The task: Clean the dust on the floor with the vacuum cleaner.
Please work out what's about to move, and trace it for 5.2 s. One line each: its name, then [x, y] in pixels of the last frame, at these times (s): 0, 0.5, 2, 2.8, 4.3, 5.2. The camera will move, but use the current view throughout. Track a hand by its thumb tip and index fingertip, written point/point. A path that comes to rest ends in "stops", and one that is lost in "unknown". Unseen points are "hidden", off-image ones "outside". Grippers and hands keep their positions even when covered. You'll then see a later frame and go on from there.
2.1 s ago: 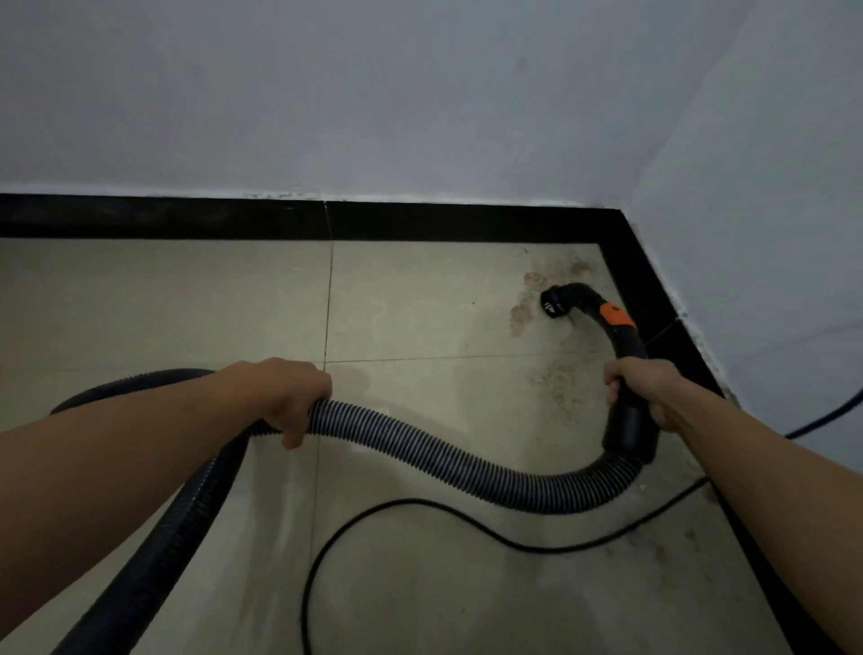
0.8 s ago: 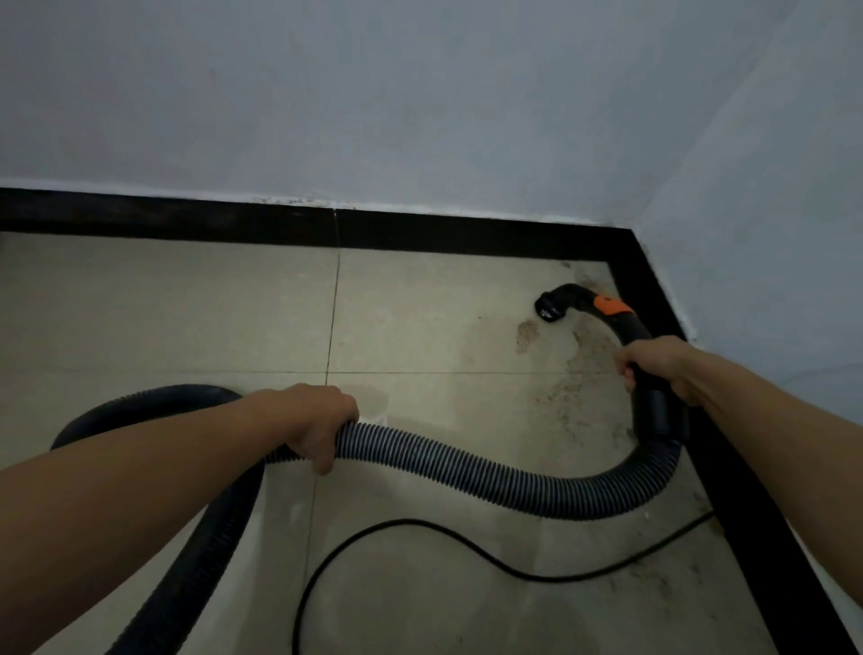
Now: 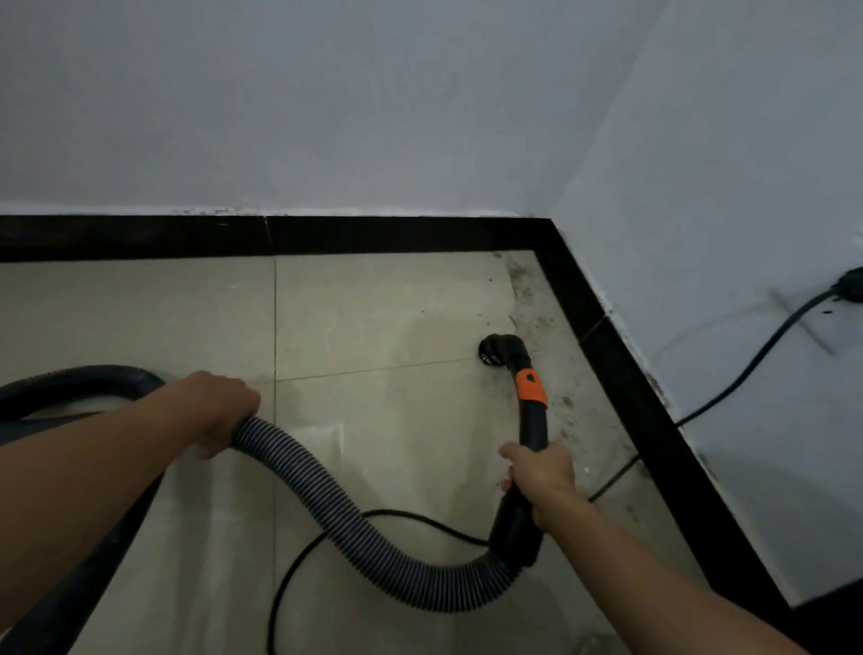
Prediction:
black vacuum hose and wand with orange collar: [534, 425] [579, 312] [583, 306] [514, 322] [388, 329] [622, 4]
left hand: [209, 448]/[239, 420] [268, 440]/[285, 409] [313, 455]/[325, 428] [244, 472]/[264, 444] [189, 516]/[204, 481] outside
right hand: [502, 452]/[515, 456] [552, 340]/[560, 338] [579, 350]/[581, 347] [504, 363]/[507, 357] [392, 370]/[399, 359] [553, 38]/[593, 9]

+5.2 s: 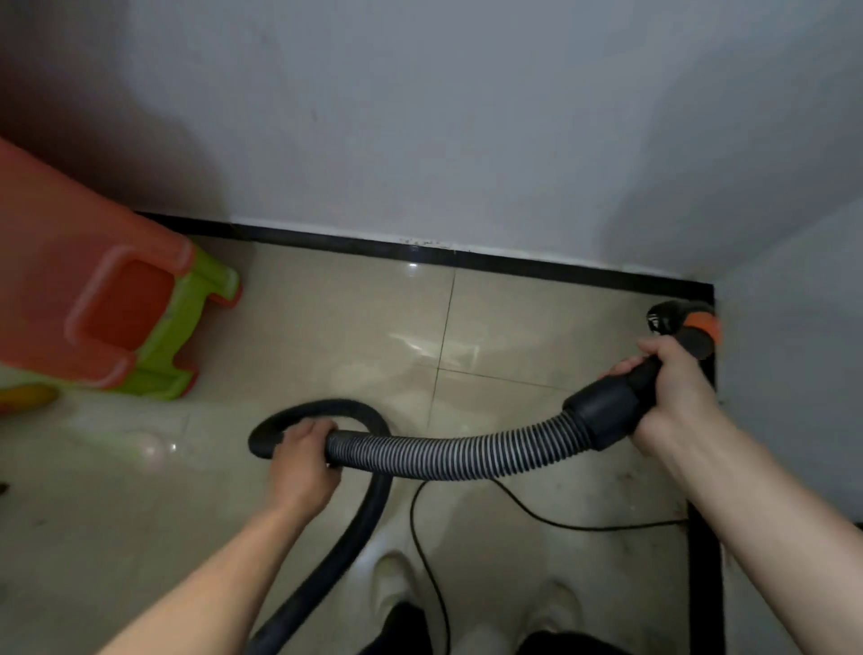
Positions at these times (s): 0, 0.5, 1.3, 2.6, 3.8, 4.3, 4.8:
black vacuum hose and wand with orange collar: [681, 347] [707, 290] [551, 276] [501, 271] [543, 329] [584, 292] [526, 323]
left hand: [337, 469]/[334, 436] [393, 457]/[392, 429] [373, 239]/[368, 247] [482, 306]/[493, 287] [521, 347]/[524, 330] [579, 308]/[571, 306] [535, 315]/[532, 322]
right hand: [631, 344]/[647, 359] [657, 330]/[660, 338] [517, 296]/[535, 303] [385, 477]/[419, 499] outside [501, 331]/[537, 340] [488, 333]/[511, 338]

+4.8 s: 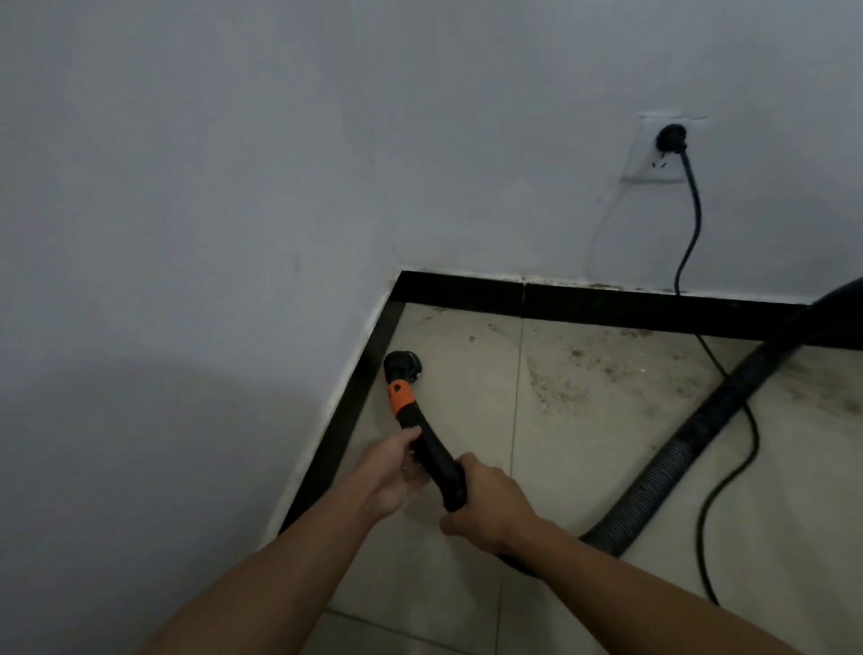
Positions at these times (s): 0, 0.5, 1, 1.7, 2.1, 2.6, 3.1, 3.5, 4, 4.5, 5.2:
black vacuum hose and wand with orange collar: [431, 452] [446, 464] [448, 366] [496, 373] [448, 354] [489, 418] [528, 391] [544, 382] [550, 442] [574, 514] [644, 588]
left hand: [422, 436]/[429, 446] [375, 488]/[361, 476] [379, 493]/[372, 480] [376, 486]/[371, 480] [379, 497]/[375, 476] [375, 494]/[371, 477] [429, 484]/[423, 473] [430, 474]/[423, 466] [432, 463]/[423, 473] [429, 483]/[418, 476] [423, 493]/[417, 472]
right hand: [443, 525]/[453, 484] [464, 503]/[476, 488] [457, 398]/[466, 385] [503, 410]/[514, 399] [450, 390]/[461, 378] [494, 456]/[506, 445] [537, 424]/[549, 412] [546, 418]/[560, 408] [560, 482]/[571, 471] [580, 551]/[606, 542] [663, 634]/[688, 627]

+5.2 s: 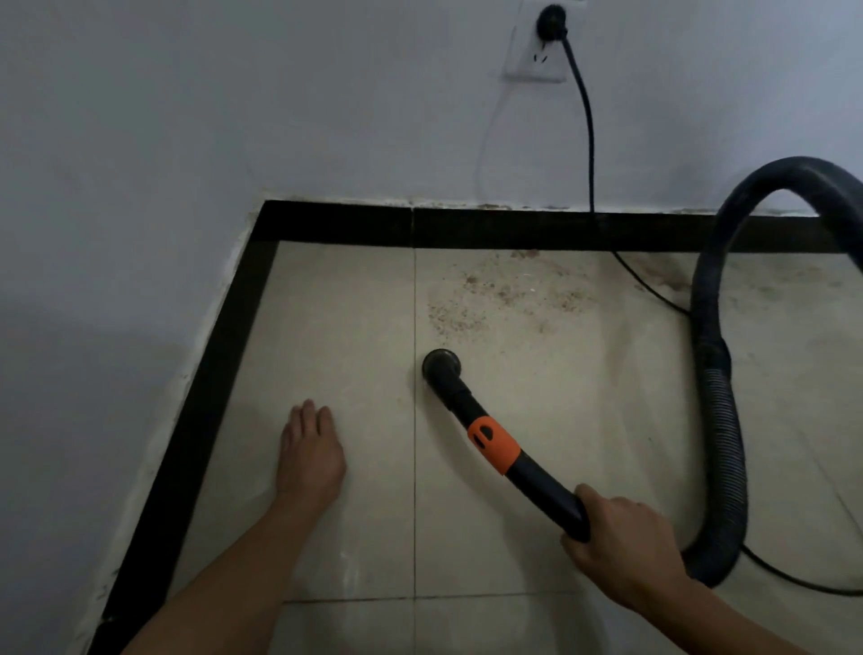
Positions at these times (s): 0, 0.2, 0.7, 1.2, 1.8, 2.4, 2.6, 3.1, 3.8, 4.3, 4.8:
black vacuum hose and wand with orange collar: [545, 490] [520, 460] [500, 407] [484, 356] [496, 314] [555, 455] [579, 445] [556, 389] [528, 324] [583, 310] [562, 353]
left hand: [322, 448]/[315, 426] [324, 449]/[315, 430] [333, 433]/[318, 415] [332, 437]/[318, 417] [339, 440]/[322, 435] [344, 439]/[325, 422] [380, 436]/[366, 411] [399, 427]/[372, 403] [398, 431]/[369, 419] stops
right hand: [562, 526]/[581, 514] [534, 494]/[552, 485] [519, 440]/[534, 429] [498, 390]/[510, 379] [503, 350]/[513, 338] [566, 498]/[581, 489] [589, 489]/[603, 480] [566, 428]/[577, 419] [535, 359]/[547, 348] [586, 348]/[601, 338] [566, 395]/[581, 386]

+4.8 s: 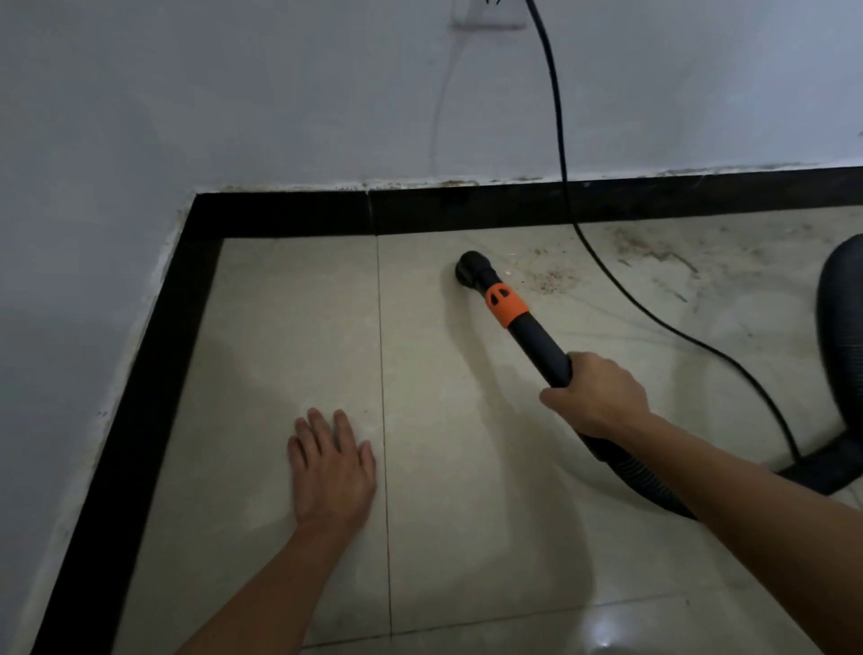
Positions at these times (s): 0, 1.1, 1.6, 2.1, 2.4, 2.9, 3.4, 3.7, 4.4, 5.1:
black vacuum hose and wand with orange collar: [541, 347] [660, 539] [655, 450] [650, 296] [630, 268] [664, 301] [664, 337] [611, 276] [584, 334] [761, 366]
left hand: [364, 447]/[333, 434] [397, 449]/[376, 436] [428, 422]/[410, 395] [432, 425]/[408, 405] [430, 422]/[406, 404] [432, 424]/[407, 407] [430, 429]/[405, 404] [429, 429]/[407, 403] [430, 430]/[406, 414] [506, 375]/[488, 350]
right hand: [547, 394]/[563, 383] [682, 586]/[691, 558] [666, 497]/[683, 487] [637, 346]/[645, 346] [613, 318]/[619, 314] [658, 357]/[665, 355] [652, 391]/[658, 389] [593, 319]/[599, 316] [578, 373]/[594, 368] [736, 405]/[745, 412]

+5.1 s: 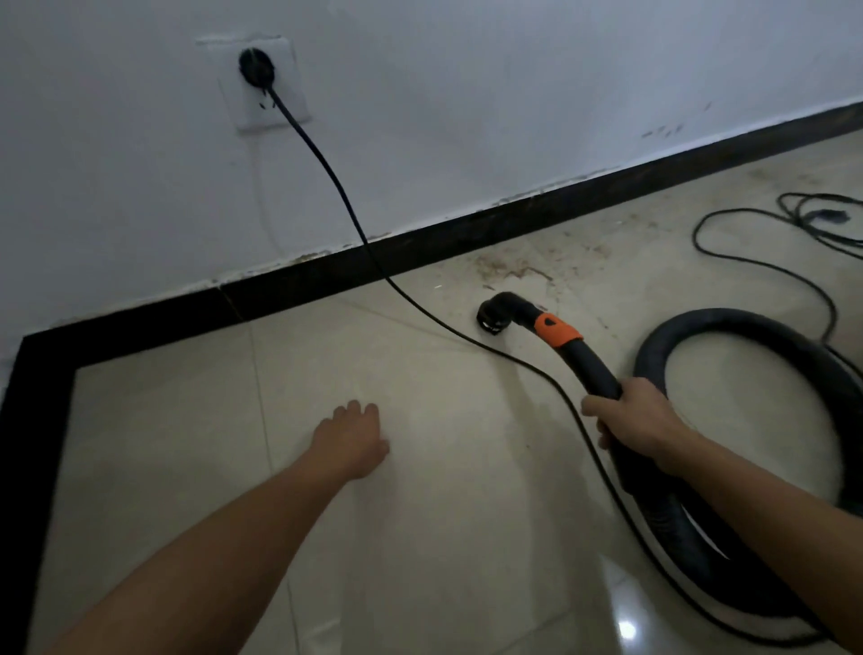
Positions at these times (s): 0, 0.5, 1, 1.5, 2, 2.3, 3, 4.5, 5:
black vacuum hose and wand with orange collar: [592, 369] [526, 298] [559, 304] [582, 344] [709, 437] [754, 489] [694, 420] [594, 284] [611, 295]
left hand: [387, 436]/[370, 414] [426, 423]/[385, 390] [425, 424]/[386, 388] [419, 431]/[386, 392] [417, 434]/[386, 395] [416, 439]/[385, 401] [443, 413]/[423, 382] stops
right hand: [581, 410]/[592, 413] [514, 331]/[522, 329] [554, 339]/[561, 340] [579, 382]/[590, 382] [735, 501]/[743, 494] [804, 570]/[804, 554] [683, 468]/[691, 473] [590, 324]/[598, 322] [607, 334]/[615, 335]

